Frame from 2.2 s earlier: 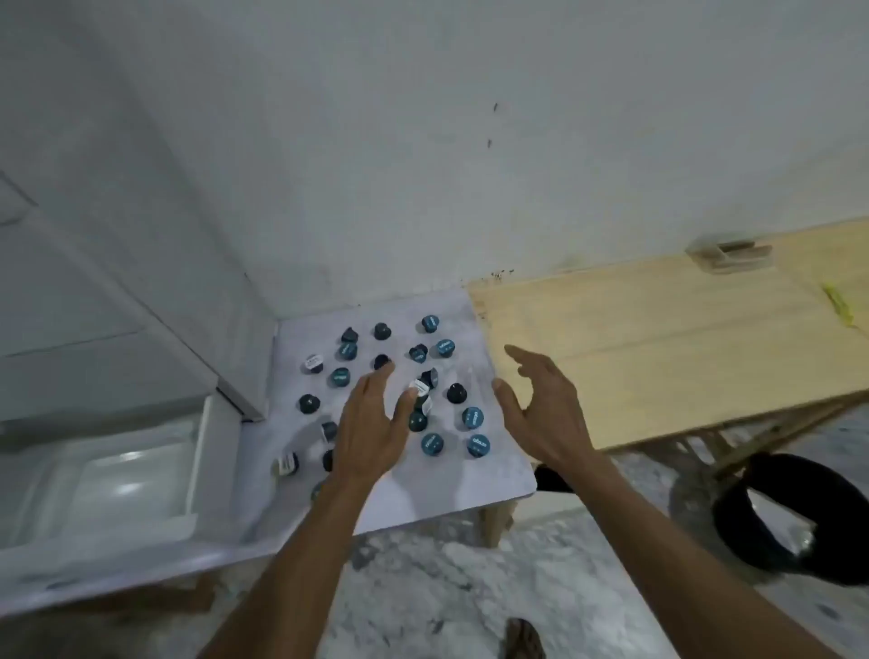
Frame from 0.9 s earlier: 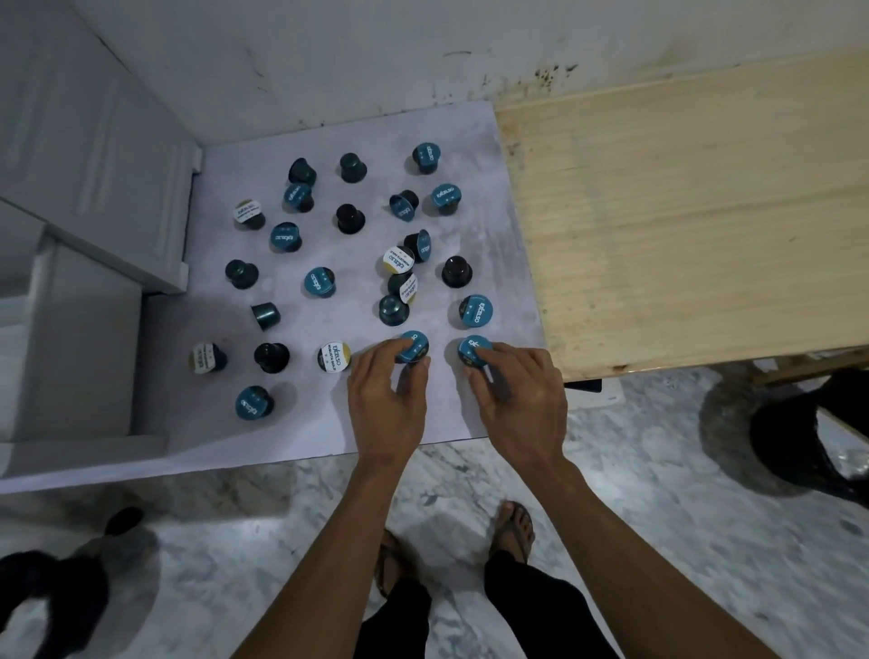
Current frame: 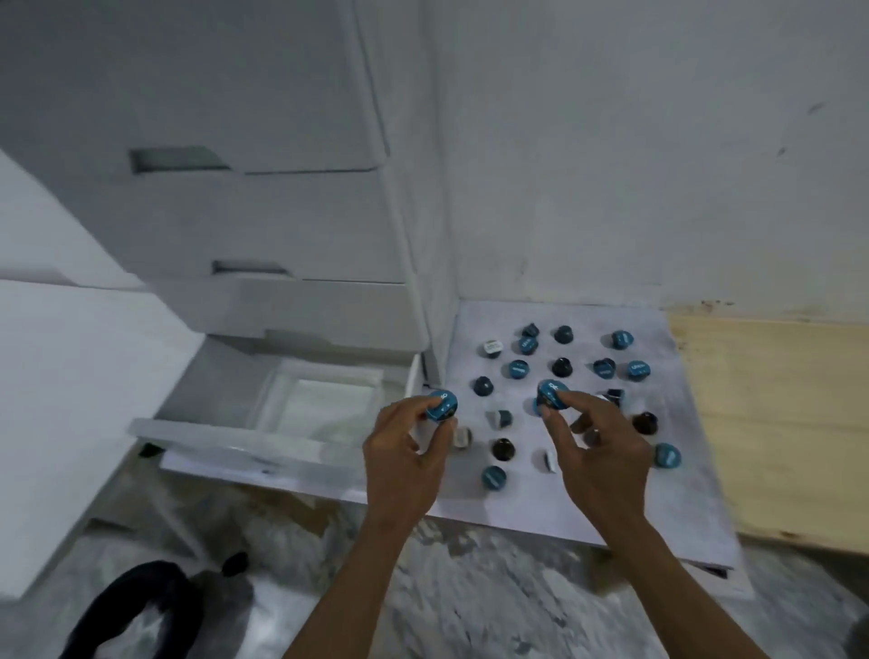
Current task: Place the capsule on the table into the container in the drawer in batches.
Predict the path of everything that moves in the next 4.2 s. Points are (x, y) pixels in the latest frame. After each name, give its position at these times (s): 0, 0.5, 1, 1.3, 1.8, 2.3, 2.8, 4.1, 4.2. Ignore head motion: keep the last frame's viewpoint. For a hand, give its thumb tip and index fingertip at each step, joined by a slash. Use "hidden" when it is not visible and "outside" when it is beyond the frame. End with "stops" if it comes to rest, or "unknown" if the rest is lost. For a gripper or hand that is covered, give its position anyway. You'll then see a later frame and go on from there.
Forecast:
blue-lidded coffee capsule: (441, 405) (222, 399) (250, 401) (263, 415) (254, 430) stops
blue-lidded coffee capsule: (551, 394) (302, 412) (284, 394) (278, 414) (275, 434) stops
left hand: (449, 424)/(438, 401) (228, 413)/(223, 394) (247, 410)/(255, 399) (257, 422)/(265, 414) (246, 437)/(251, 430) (252, 433)/(250, 430) (246, 415)/(257, 400) (506, 490)/(490, 461) (512, 493)/(493, 461)
right hand: (550, 413)/(564, 397) (306, 425)/(325, 412) (288, 399)/(293, 391) (279, 421)/(281, 414) (289, 436)/(286, 439) (287, 439)/(281, 440) (279, 418)/(278, 405) (576, 491)/(590, 470) (564, 484)/(579, 458)

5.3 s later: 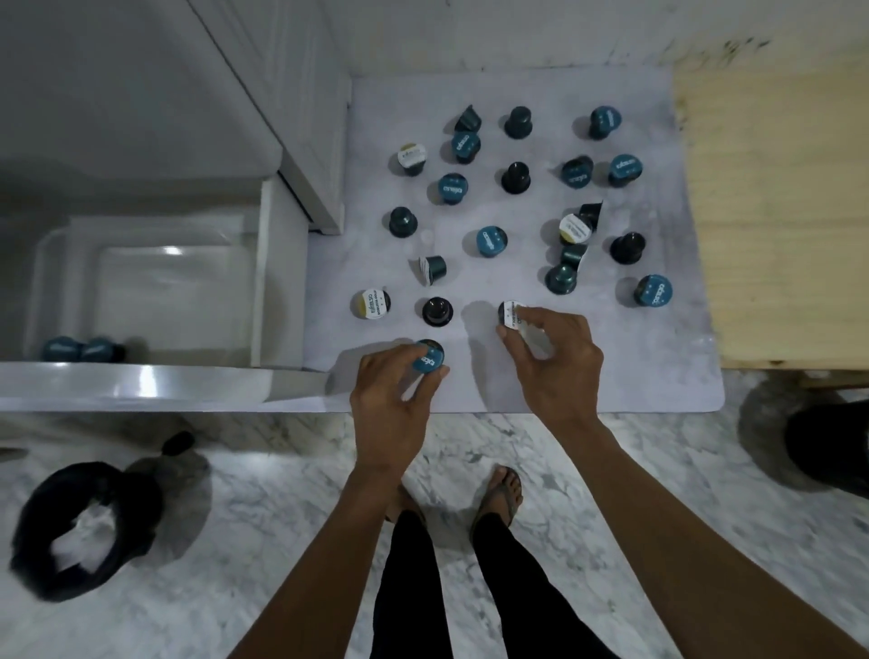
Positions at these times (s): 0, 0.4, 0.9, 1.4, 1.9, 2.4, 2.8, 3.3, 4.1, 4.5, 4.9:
blue-lidded coffee capsule: (428, 356) (293, 292) (43, 269) (126, 310) (123, 340) (131, 348) stops
white-lidded coffee capsule: (509, 315) (440, 236) (131, 282) (157, 313) (164, 338) (160, 354) stops
dark blue-lidded coffee capsule: (437, 311) (437, 311) (437, 311) (437, 311) (437, 311) (437, 311) (437, 311) (437, 311) (432, 310) (457, 302) (469, 297)
left hand: (439, 369)/(421, 351) (316, 320)/(276, 271) (51, 290)/(38, 265) (119, 331)/(121, 309) (114, 340)/(116, 326) (118, 349)/(123, 333) (113, 310)/(117, 287) (206, 184)/(197, 172) (390, 311)/(372, 282) (394, 313)/(378, 296) (392, 317)/(380, 299)
right hand: (507, 330)/(523, 313) (439, 261)/(458, 227) (122, 299)/(120, 278) (147, 321)/(150, 312) (159, 336)/(157, 329) (152, 345)/(147, 336) (122, 295)/(127, 269) (336, 182)/(345, 158) (430, 319)/(425, 294) (450, 312)/(448, 279) (470, 311)/(480, 292)

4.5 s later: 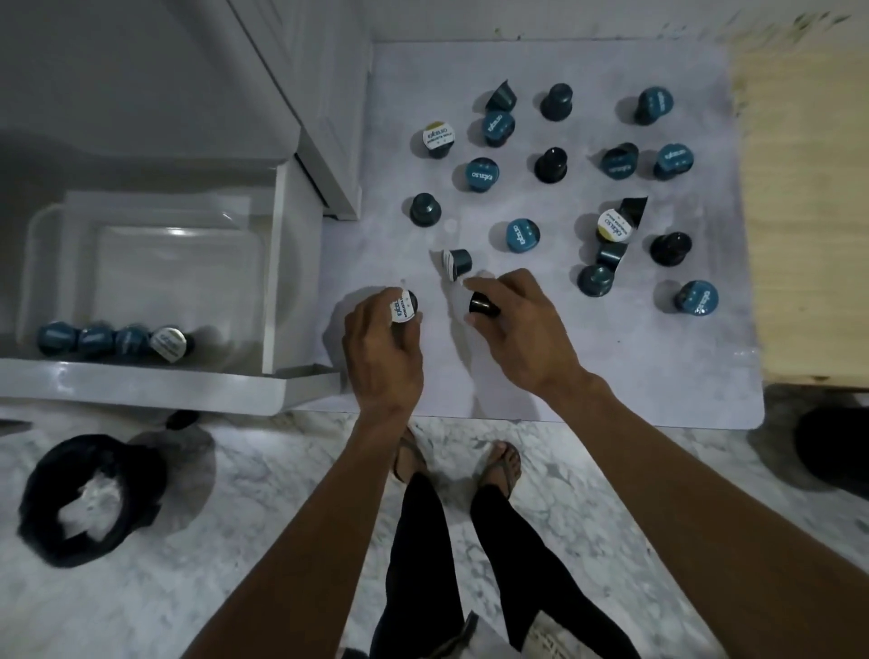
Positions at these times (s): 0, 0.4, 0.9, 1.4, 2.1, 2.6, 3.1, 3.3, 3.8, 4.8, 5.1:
white-lidded coffee capsule: (403, 307) (407, 303) (418, 267) (46, 241) (176, 285) (187, 312) (189, 337) (190, 340) stops
dark blue-lidded coffee capsule: (482, 304) (495, 299) (526, 227) (111, 236) (198, 287) (214, 304) (218, 338) stops
left hand: (415, 314)/(398, 295) (412, 318)/(400, 298) (424, 294)/(408, 254) (59, 261)/(50, 238) (168, 304)/(173, 285) (180, 306)/(190, 283) (187, 325)/(206, 298) (187, 329)/(210, 300) (179, 333)/(210, 305) (178, 185)/(145, 110) (556, 249)/(537, 191)
right hand: (475, 316)/(474, 280) (496, 315)/(507, 295) (517, 247)/(536, 223) (115, 269)/(124, 244) (199, 296)/(201, 286) (209, 295)/(208, 277) (216, 321)/(214, 316) (219, 328)/(219, 325) (207, 322)/(207, 312) (285, 179)/(336, 114) (686, 229)/(720, 184)

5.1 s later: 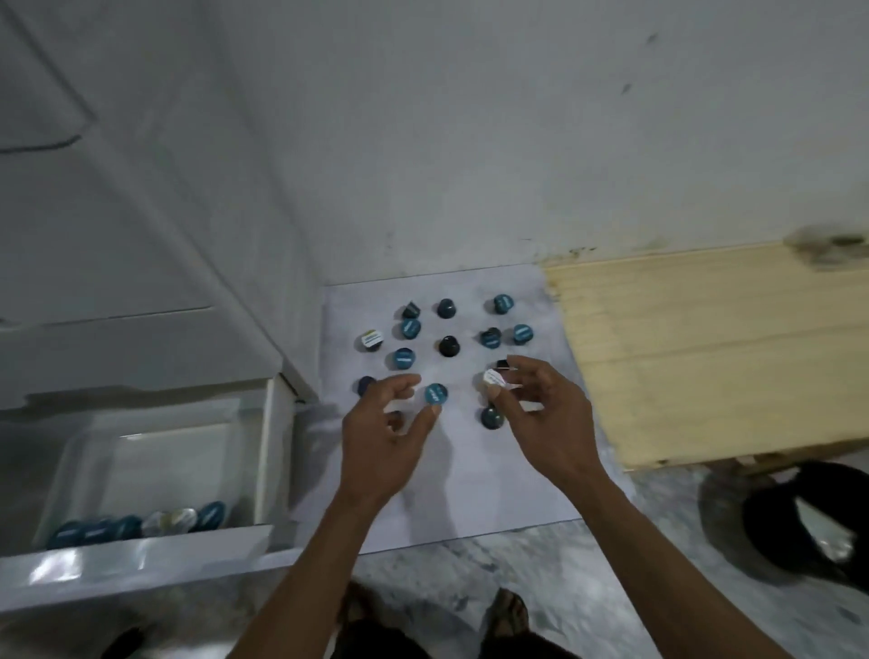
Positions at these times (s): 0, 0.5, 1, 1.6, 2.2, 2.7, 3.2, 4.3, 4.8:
dark blue-lidded coffee capsule: (492, 417) (496, 414) (492, 423) (485, 441) (472, 446) (223, 504) outside (84, 494) (83, 500)
blue-lidded coffee capsule: (558, 418) (563, 416) (546, 419) (543, 428) (534, 416) (329, 444) (113, 494) (118, 488) (114, 494)
left hand: (435, 407)/(419, 379) (508, 415)/(499, 401) (502, 427)/(494, 408) (499, 442)/(488, 433) (488, 453)/(476, 439) (230, 525)/(211, 506) outside (74, 510)/(77, 495) (78, 495)/(85, 492)
right hand: (494, 387)/(507, 363) (568, 414)/(572, 407) (546, 429)/(547, 413) (545, 440)/(547, 420) (539, 429)/(539, 410) (327, 467)/(332, 448) (96, 519)/(102, 496) (123, 497)/(122, 491) (125, 500)/(117, 493)

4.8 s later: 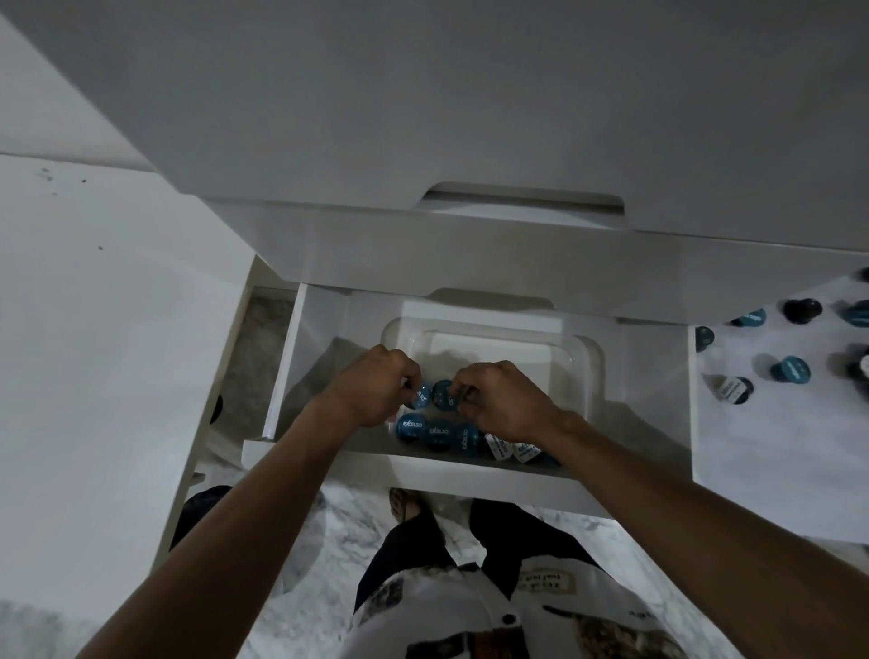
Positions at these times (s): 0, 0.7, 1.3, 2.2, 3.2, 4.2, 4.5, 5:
white-lidded coffee capsule: (736, 390) (736, 390) (736, 390) (737, 387) (736, 380) (530, 396) (483, 384) (486, 397)
blue-lidded coffee capsule: (792, 370) (792, 370) (792, 370) (792, 370) (785, 376) (692, 391) (568, 392) (515, 400)
left hand: (416, 390)/(417, 387) (427, 389)/(424, 360) (630, 440)/(621, 406) (777, 381)/(741, 390) (759, 394)/(740, 377) (546, 419)/(539, 403) (487, 401)/(487, 383) (491, 415)/(488, 398)
right hand: (465, 407)/(453, 397) (464, 388)/(462, 355) (680, 457)/(701, 413) (809, 399)/(818, 366) (789, 393)/(801, 377) (699, 417)/(701, 389) (569, 409)/(574, 391) (518, 415)/(514, 399)

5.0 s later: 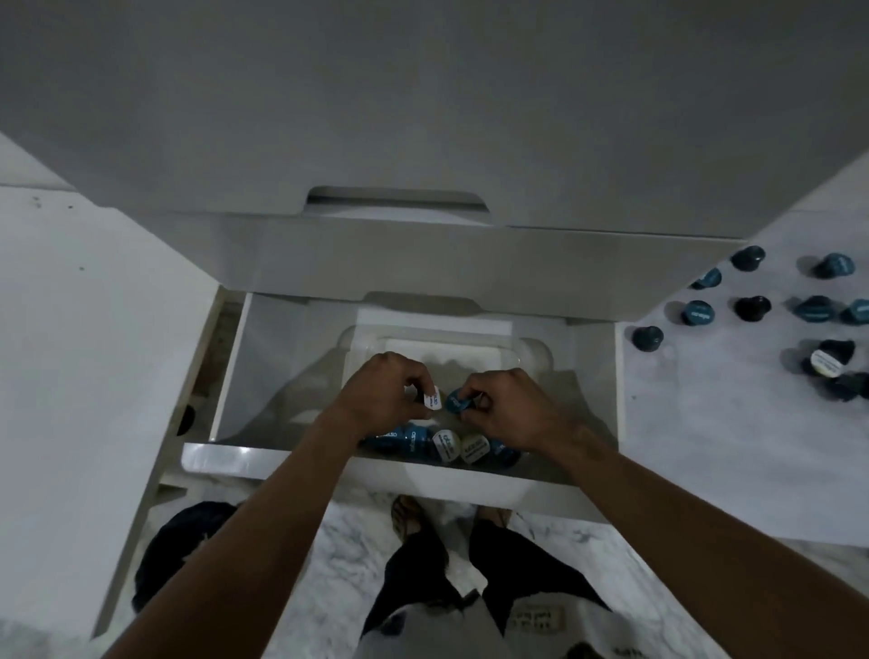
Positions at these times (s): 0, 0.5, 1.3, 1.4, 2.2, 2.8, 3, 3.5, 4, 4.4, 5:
white-lidded coffee capsule: (430, 398) (425, 406) (417, 411) (420, 410) (421, 411) (421, 411) (421, 411) (421, 411) hidden hidden hidden
blue-lidded coffee capsule: (460, 401) (454, 406) (443, 415) (444, 414) (446, 412) (446, 412) (446, 412) (446, 412) hidden hidden hidden
left hand: (433, 415)/(431, 399) (421, 423)/(426, 402) (418, 410)/(421, 398) (418, 410)/(423, 395) (421, 401)/(420, 381) (546, 406)/(544, 373) (729, 429)/(729, 397) outside (865, 401)/(868, 366) (868, 397)/(862, 384) (837, 392)/(829, 380)
right hand: (461, 416)/(459, 400) (469, 421)/(460, 405) (450, 421)/(445, 414) (453, 418)/(448, 412) (454, 406)/(448, 379) (568, 410)/(585, 367) (791, 445)/(807, 407) outside outside outside outside

